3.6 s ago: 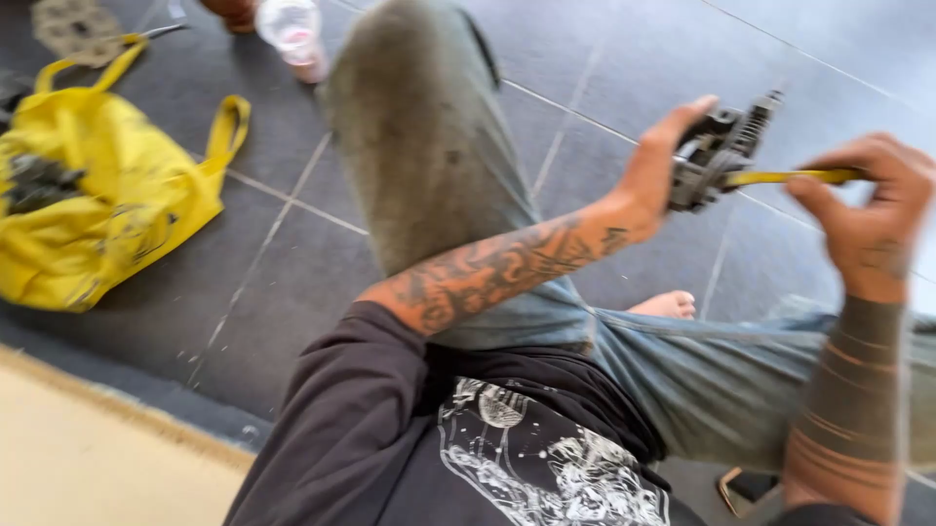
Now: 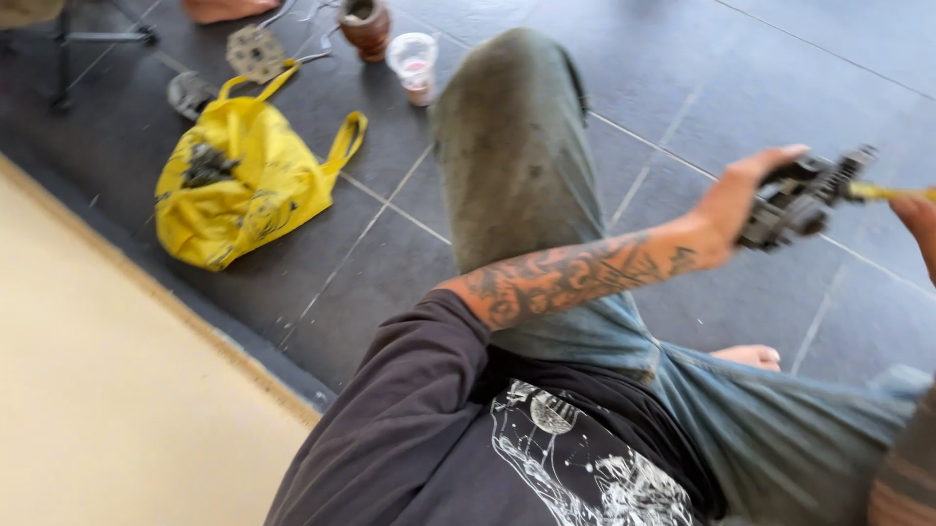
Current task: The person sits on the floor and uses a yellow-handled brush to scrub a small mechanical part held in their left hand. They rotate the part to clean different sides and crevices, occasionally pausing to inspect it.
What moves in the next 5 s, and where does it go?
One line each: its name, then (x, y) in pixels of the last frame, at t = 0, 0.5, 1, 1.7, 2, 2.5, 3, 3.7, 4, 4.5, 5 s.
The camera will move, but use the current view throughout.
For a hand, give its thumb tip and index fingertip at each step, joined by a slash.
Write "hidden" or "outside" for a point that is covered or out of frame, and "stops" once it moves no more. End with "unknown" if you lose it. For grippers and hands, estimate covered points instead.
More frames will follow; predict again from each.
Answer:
yellow-handled brush: hidden (921, 210) (912, 204) (920, 190) (902, 199) (931, 192) (881, 197) (929, 185) (917, 199) outside outside
left hand: (803, 144)/(824, 182) (810, 146)/(828, 184) (813, 148)/(822, 171) (808, 140)/(820, 167) (805, 141)/(818, 167) (809, 143)/(820, 170) (812, 144)/(826, 168) (808, 143)/(821, 172) (817, 146)/(831, 179) (813, 132)/(827, 150) (818, 137)/(842, 159)

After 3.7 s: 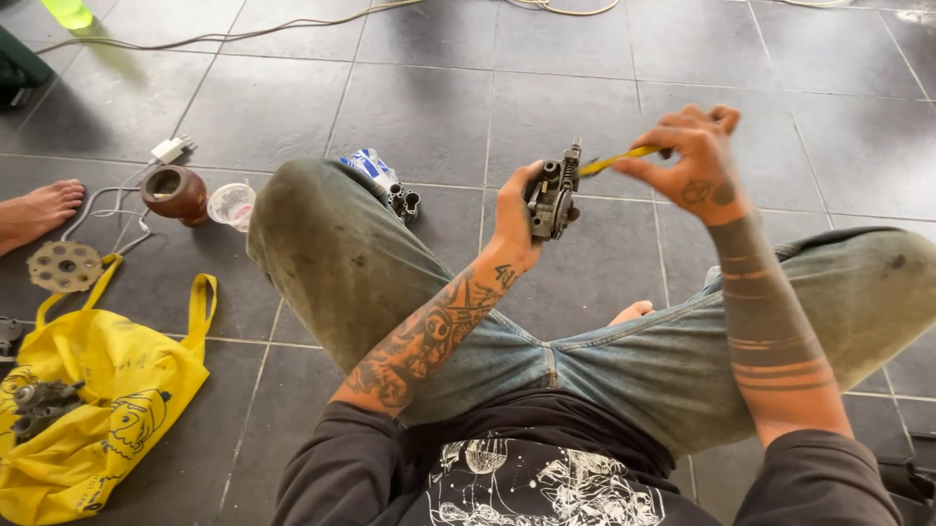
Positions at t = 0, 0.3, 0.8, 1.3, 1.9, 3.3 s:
dark metal mechanical part with spring: (553, 200) (558, 202) (553, 189) (556, 191) (560, 178) (555, 179)
yellow-handled brush: (624, 156) (624, 168) (662, 132) (642, 132) (628, 139) (653, 122)
left hand: (540, 161)/(563, 174) (547, 160)/(572, 176) (537, 153)/(555, 160) (540, 155)/(566, 162) (552, 143)/(562, 137) (562, 174)/(555, 153)
right hand: (612, 167)/(634, 159) (620, 171)/(635, 165) (648, 140)/(664, 142) (634, 140)/(648, 144) (632, 135)/(628, 147) (657, 130)/(654, 134)

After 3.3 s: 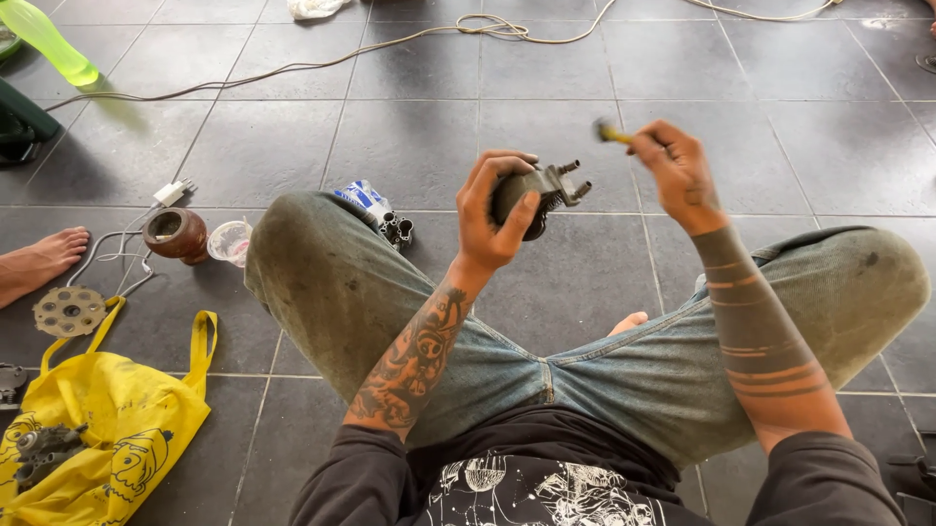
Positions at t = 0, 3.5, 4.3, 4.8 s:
dark metal mechanical part with spring: (532, 197) (577, 219) (577, 214) (575, 211)
yellow-handled brush: (626, 139) hidden (658, 201) (652, 198)
left hand: (538, 192)/(531, 174) (596, 222)/(586, 199) (592, 219)/(575, 192) (589, 217)/(573, 191)
right hand: (630, 146)/(628, 150) (564, 187)/(569, 175) (611, 195)/(614, 188) (608, 194)/(612, 185)

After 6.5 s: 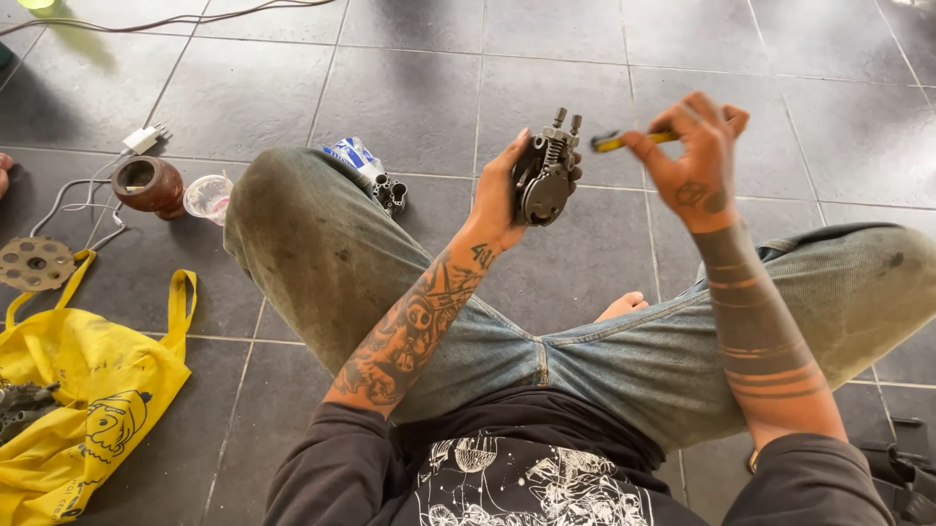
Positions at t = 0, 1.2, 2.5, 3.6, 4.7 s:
dark metal mechanical part with spring: (544, 177) (567, 216) (566, 217) stops
yellow-handled brush: (643, 139) (649, 237) (657, 246) (644, 235) (647, 235)
left hand: (525, 130)/(569, 143) (581, 170)/(587, 193) (584, 171)/(585, 195) (583, 169)/(591, 192) (573, 177)/(598, 201)
right hand: (620, 142)/(650, 142) (612, 187)/(616, 196) (619, 195)/(632, 214) (612, 189)/(614, 187) (613, 189)/(613, 195)

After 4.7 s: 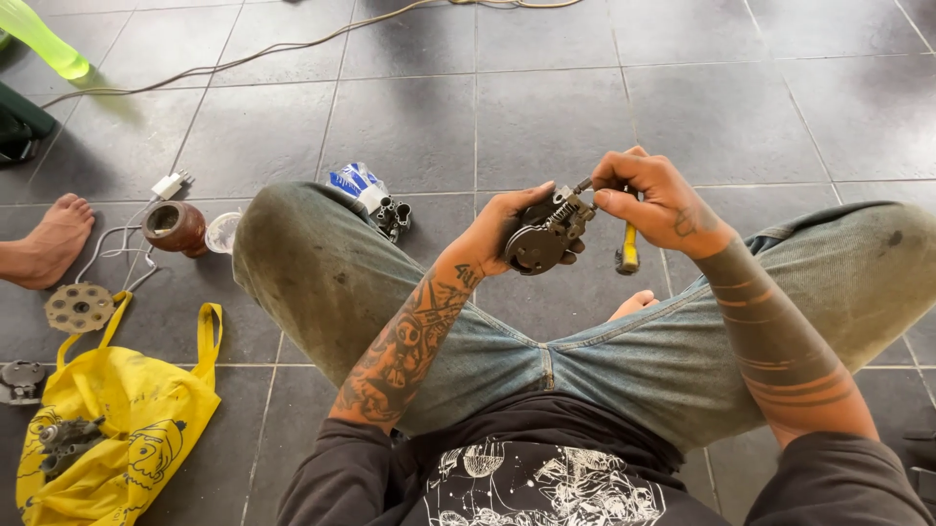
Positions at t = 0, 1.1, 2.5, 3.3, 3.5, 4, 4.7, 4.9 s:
dark metal mechanical part with spring: (547, 231) (552, 213) (548, 217) (542, 224) (543, 227) (541, 227) (540, 230) (543, 235)
yellow-handled brush: (630, 237) (619, 215) (646, 234) (648, 245) (631, 237) (648, 248) (649, 249) (648, 241)
left hand: (553, 186)/(582, 208) (556, 169)/(569, 179) (558, 191)/(570, 186) (550, 199)/(564, 192) (553, 209)/(564, 198) (553, 205)/(560, 199) (552, 206)/(562, 201) (555, 213)/(565, 203)
right hand: (592, 195)/(594, 201) (598, 172)/(604, 188) (600, 183)/(584, 176) (587, 201)/(578, 195) (587, 195)/(594, 207) (596, 208)/(588, 195) (599, 208)/(590, 198) (599, 204)/(598, 210)

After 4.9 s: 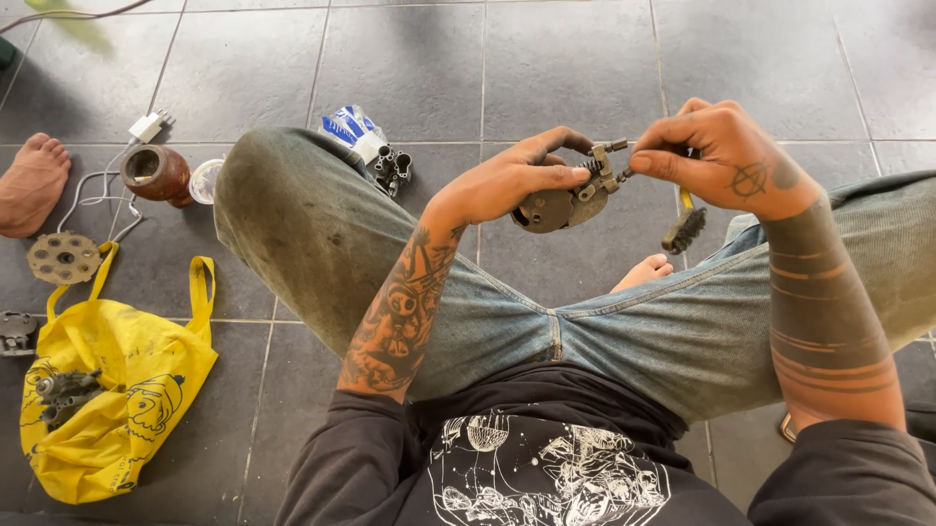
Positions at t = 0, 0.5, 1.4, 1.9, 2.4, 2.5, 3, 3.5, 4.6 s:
yellow-handled brush: (686, 206) (689, 214) (688, 202) (685, 208) (697, 200) (702, 199) (694, 202) (705, 199) (689, 192)
left hand: (586, 171)/(595, 159) (587, 166)/(597, 157) (587, 171)/(596, 161) (588, 167)/(596, 168) (583, 152)/(614, 174) (581, 153)/(613, 175) (582, 161)/(612, 171) (583, 155)/(615, 169) (593, 193)/(599, 158)
right hand: (634, 161)/(630, 167) (638, 173)/(625, 157) (630, 162)/(629, 169) (634, 166)/(626, 163) (643, 144)/(629, 142) (644, 148)/(632, 148) (634, 147)/(675, 183) (645, 151)/(623, 154) (644, 133)/(630, 143)

